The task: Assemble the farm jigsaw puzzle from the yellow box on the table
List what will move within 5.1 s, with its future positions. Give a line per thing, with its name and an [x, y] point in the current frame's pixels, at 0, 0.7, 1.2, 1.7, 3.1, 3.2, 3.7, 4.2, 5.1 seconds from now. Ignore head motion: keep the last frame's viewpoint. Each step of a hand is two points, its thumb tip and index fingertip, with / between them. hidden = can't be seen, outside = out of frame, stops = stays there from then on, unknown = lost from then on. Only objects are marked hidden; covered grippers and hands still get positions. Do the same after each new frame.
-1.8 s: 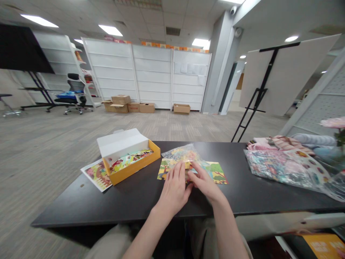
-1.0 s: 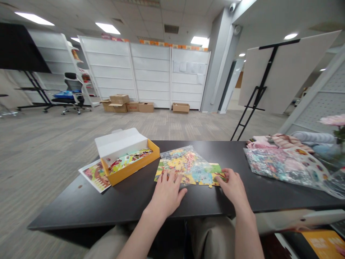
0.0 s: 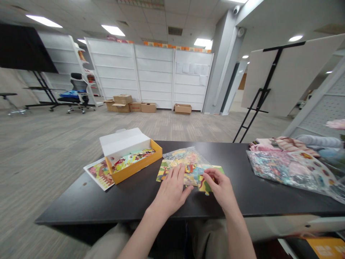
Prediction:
left hand: [191, 186]/[186, 166] [191, 188]/[187, 168] [195, 190]/[188, 167] [193, 195]/[187, 170] [189, 189]/[185, 165] [190, 190]/[186, 165] [186, 190]/[183, 167] [187, 188]/[183, 167] [186, 179]/[189, 172]
right hand: [204, 173]/[205, 175] [208, 179]/[206, 177] [204, 176]/[201, 166] [213, 182]/[212, 181] [202, 176]/[200, 172] [193, 175]/[192, 169] [212, 180]/[211, 182] [206, 184]/[207, 182] [207, 184]/[209, 183]

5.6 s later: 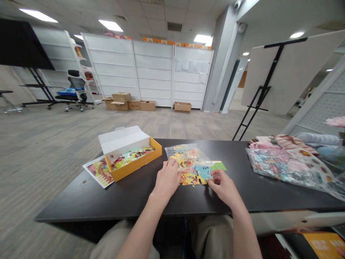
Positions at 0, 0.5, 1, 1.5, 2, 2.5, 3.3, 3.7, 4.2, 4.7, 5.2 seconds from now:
yellow patterned puzzle section: hidden hidden hidden [194, 180] [194, 182] [195, 182] [205, 188] [205, 193] [206, 194] [207, 194] [203, 176]
left hand: [178, 171]/[179, 166] [188, 182]/[187, 163] [183, 184]/[185, 163] [185, 184]/[183, 162] [188, 185]/[182, 162] [188, 184]/[182, 163] [188, 184]/[181, 163] [190, 182]/[183, 166] [192, 181]/[182, 165] [192, 182]/[182, 165] [193, 181]/[186, 163]
right hand: [209, 179]/[212, 177] [204, 169]/[204, 171] [207, 172]/[205, 172] [196, 184]/[198, 180] [197, 185]/[200, 182] [197, 182]/[201, 181] [207, 180]/[204, 183] [208, 187]/[204, 187] [209, 190]/[206, 187] [209, 189]/[205, 186] [210, 173]/[209, 173]

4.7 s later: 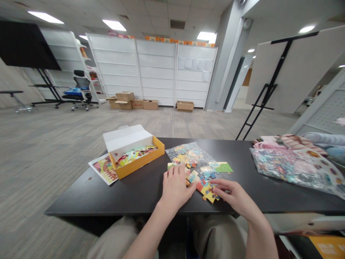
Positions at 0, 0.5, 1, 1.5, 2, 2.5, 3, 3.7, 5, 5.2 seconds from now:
yellow patterned puzzle section: [209, 193] [206, 175] [197, 162] hidden hidden hidden hidden hidden hidden hidden
cream, blue and red puzzle section: [195, 179] [195, 182] [195, 182] [195, 180] [209, 188] [189, 165] hidden hidden hidden hidden
orange and red puzzle section: hidden hidden hidden hidden hidden hidden hidden [188, 180] [198, 181] [201, 172]
green and orange puzzle section: hidden hidden hidden hidden hidden hidden hidden [177, 183] [187, 198] [187, 198]
green and cream puzzle pieces: hidden hidden hidden hidden hidden hidden hidden [178, 169] [181, 179] hidden
left hand: [194, 181]/[185, 164] [196, 180]/[188, 161] [191, 184]/[190, 164] [187, 179]/[186, 161] [186, 178]/[183, 162] [187, 178]/[186, 160] [184, 174]/[183, 158] [171, 174]/[169, 175] [185, 198]/[187, 185] [181, 181]/[175, 183]
right hand: [212, 189]/[208, 185] [212, 172]/[212, 172] [202, 165]/[202, 160] [198, 184]/[200, 178] [211, 181]/[213, 180] [190, 162]/[190, 159] [193, 183]/[192, 183] [190, 186]/[187, 178] [202, 179]/[201, 180] [207, 172]/[206, 171]

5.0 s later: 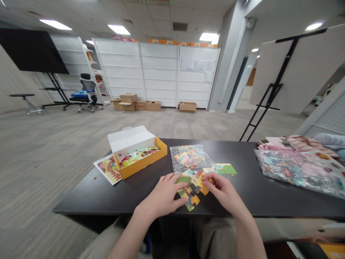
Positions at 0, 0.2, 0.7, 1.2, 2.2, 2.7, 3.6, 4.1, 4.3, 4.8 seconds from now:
orange and red puzzle section: [201, 183] [204, 174] [200, 170] [189, 162] hidden hidden hidden hidden hidden hidden
green and orange puzzle section: [189, 199] [190, 200] [190, 200] [190, 200] [192, 192] [203, 182] [188, 166] hidden hidden hidden
green and cream puzzle pieces: [183, 180] hidden hidden hidden [180, 184] [182, 185] [181, 185] [180, 185] [179, 184] [181, 190]
left hand: [187, 199]/[189, 187] [183, 182]/[178, 184] [186, 176]/[187, 161] [183, 178]/[188, 159] [184, 198]/[182, 188] [184, 182]/[182, 184] [184, 177]/[186, 162] [178, 176]/[179, 171] [181, 188]/[176, 181] [178, 205]/[179, 187]
right hand: [204, 181]/[203, 181] [210, 174]/[209, 172] [205, 170]/[205, 170] [189, 162]/[189, 155] [196, 201]/[197, 191] [204, 177]/[204, 177] [186, 161]/[185, 161] [196, 169]/[193, 168] [195, 187]/[193, 190] [194, 193]/[188, 181]

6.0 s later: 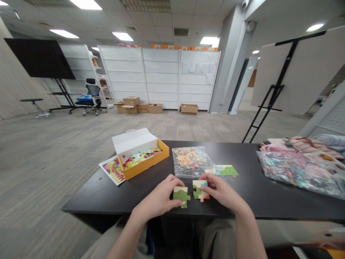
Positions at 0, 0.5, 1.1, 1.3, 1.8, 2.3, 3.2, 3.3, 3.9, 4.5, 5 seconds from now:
green and cream puzzle pieces: [191, 194] [188, 186] [204, 172] [203, 178] hidden hidden hidden hidden hidden hidden hidden
green, cream and blue puzzle pieces: [224, 170] [224, 170] [224, 170] [224, 170] [224, 170] [221, 171] [208, 185] [208, 186] [208, 190] [198, 191] [192, 191]
left hand: [180, 202]/[185, 191] [186, 187]/[188, 175] [190, 177]/[189, 172] [189, 183]/[188, 166] [189, 183]/[188, 162] [202, 190]/[204, 191] [201, 196]/[202, 189] [200, 195]/[201, 190] [192, 194]/[202, 187] [188, 206]/[192, 186] [182, 202]/[186, 185]
right hand: [201, 188]/[200, 184] [195, 178]/[190, 176] [209, 173]/[210, 168] [206, 175]/[207, 177] [191, 166]/[191, 160] [218, 176]/[218, 171] [216, 185]/[214, 182] [214, 187]/[211, 180] [214, 196]/[207, 183] [202, 185]/[202, 183] [199, 182]/[197, 180]

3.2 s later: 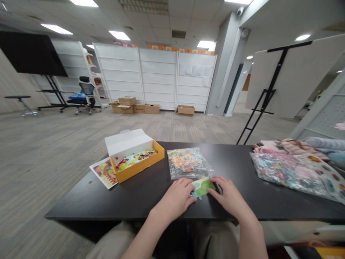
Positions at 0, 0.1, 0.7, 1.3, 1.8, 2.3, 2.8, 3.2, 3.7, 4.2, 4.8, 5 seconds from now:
clear plastic bag of puzzle pieces: [188, 163] [188, 163] [188, 163] [188, 163] [188, 163] [188, 163] [188, 163] [188, 163] [187, 161] [186, 159] [193, 167] [205, 165]
green, cream and blue puzzle pieces: [203, 188] [203, 188] [203, 192] [193, 195] [187, 194] [187, 194] [194, 195] [193, 196] [195, 185] hidden hidden hidden
left hand: [196, 198]/[197, 191] [195, 198]/[196, 193] [187, 197]/[197, 190] [183, 210]/[187, 188] [176, 206]/[180, 188] [178, 204]/[182, 185] [193, 205]/[196, 194] [193, 205]/[194, 193] [180, 183]/[181, 171] [176, 181]/[184, 164] [212, 195]/[217, 185] [202, 182]/[207, 172]
right hand: [211, 187]/[209, 183] [209, 189]/[206, 182] [209, 198]/[202, 185] [197, 188]/[197, 186] [194, 184]/[192, 182] [193, 184]/[193, 182] [194, 185]/[193, 181] [193, 194]/[193, 189] [200, 180]/[198, 180] [192, 169]/[194, 164] [214, 172]/[208, 173] [220, 158]/[220, 161]

